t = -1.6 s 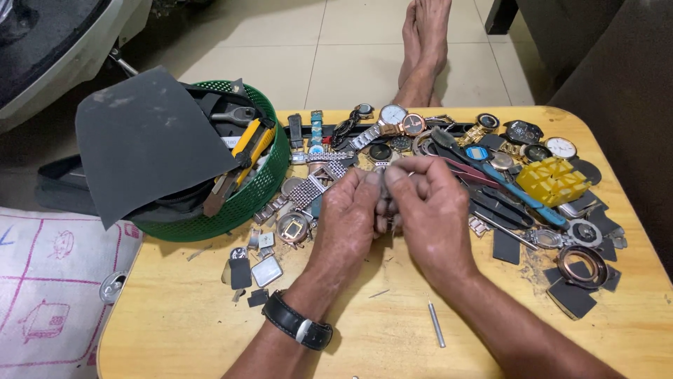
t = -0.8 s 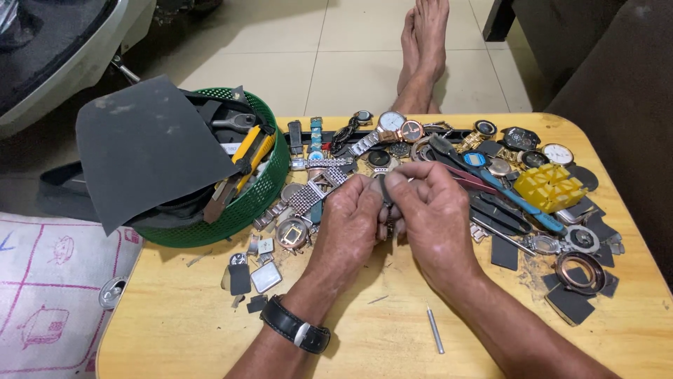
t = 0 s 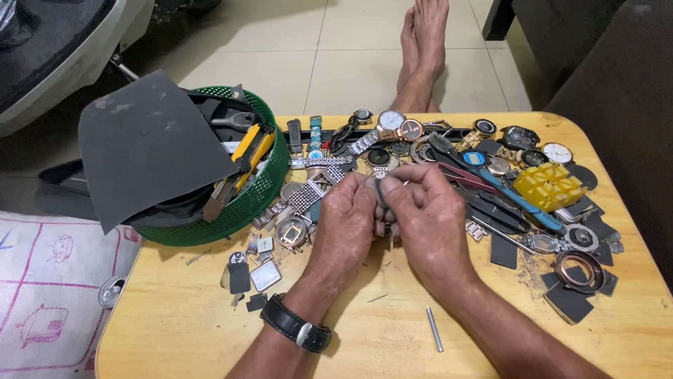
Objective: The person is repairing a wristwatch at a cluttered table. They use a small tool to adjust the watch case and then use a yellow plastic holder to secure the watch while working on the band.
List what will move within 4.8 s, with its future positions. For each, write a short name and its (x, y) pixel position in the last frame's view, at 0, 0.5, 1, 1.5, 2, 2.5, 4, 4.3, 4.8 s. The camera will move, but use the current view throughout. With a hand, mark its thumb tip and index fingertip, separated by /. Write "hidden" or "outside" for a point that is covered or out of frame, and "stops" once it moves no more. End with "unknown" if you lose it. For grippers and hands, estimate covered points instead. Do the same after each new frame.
small dark sandpaper piece: (381, 192) (385, 190) (391, 184) (384, 190) (389, 190) (386, 194) (394, 185) (397, 180) (388, 188)
left hand: (371, 181)/(387, 193) (373, 179)/(390, 192) (371, 181)/(386, 194) (375, 182)/(391, 197) (379, 189)/(394, 205) (375, 186)/(392, 200) (375, 184)/(392, 198) (383, 189)/(401, 202) (383, 192)/(398, 207)
right hand: (393, 181)/(394, 176) (394, 181)/(395, 175) (401, 179)/(402, 172) (392, 180)/(394, 172) (398, 180)/(400, 174) (395, 185)/(400, 176) (403, 178)/(401, 170) (403, 172)/(402, 163) (399, 180)/(400, 174)

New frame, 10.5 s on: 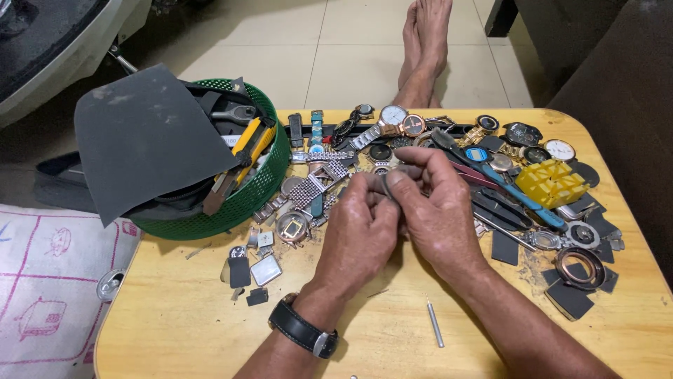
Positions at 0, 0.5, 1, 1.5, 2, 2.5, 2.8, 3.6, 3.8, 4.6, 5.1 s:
small dark sandpaper piece: (386, 184) (391, 175) (393, 176) (396, 172) (397, 174) (400, 174) (392, 191) (394, 186) (392, 182) (406, 172) (400, 177)
left hand: (387, 204)/(395, 196) (385, 194)/(404, 198) (383, 198)/(403, 197) (388, 197)/(405, 203) (390, 197)/(407, 204) (390, 196)/(405, 200) (382, 183)/(385, 174) (380, 185)/(397, 192) (401, 203)/(414, 190) (392, 198)/(406, 195) (391, 194)/(405, 192)
right hand: (392, 177)/(396, 153) (399, 169)/(400, 152) (403, 168)/(409, 149) (405, 162)/(415, 145) (404, 166)/(411, 147) (408, 166)/(418, 149) (395, 184)/(407, 159) (402, 175)/(409, 163) (395, 175)/(409, 159) (415, 162)/(421, 150) (407, 171)/(416, 149)

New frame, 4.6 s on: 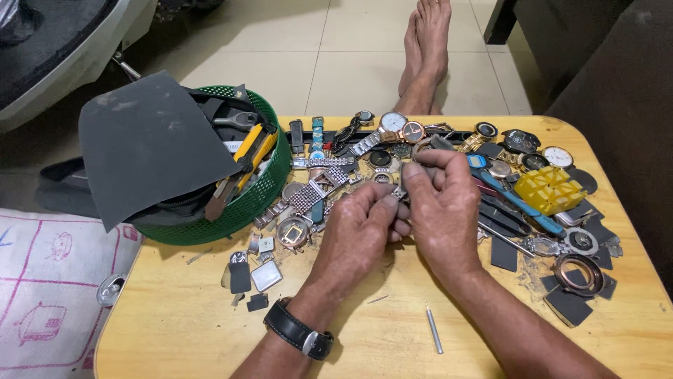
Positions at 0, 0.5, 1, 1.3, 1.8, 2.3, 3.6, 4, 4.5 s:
small dark sandpaper piece: (405, 176) (398, 180) (384, 187) (403, 178) (385, 191) (398, 183) (405, 177) (401, 178) (405, 174)
right hand: (413, 166)/(420, 154) (405, 175)/(414, 153) (391, 180)/(398, 168) (411, 166)/(410, 155) (390, 180)/(399, 173) (407, 169)/(414, 164) (414, 166)/(419, 160) (411, 165)/(419, 166) (415, 162)/(420, 160)

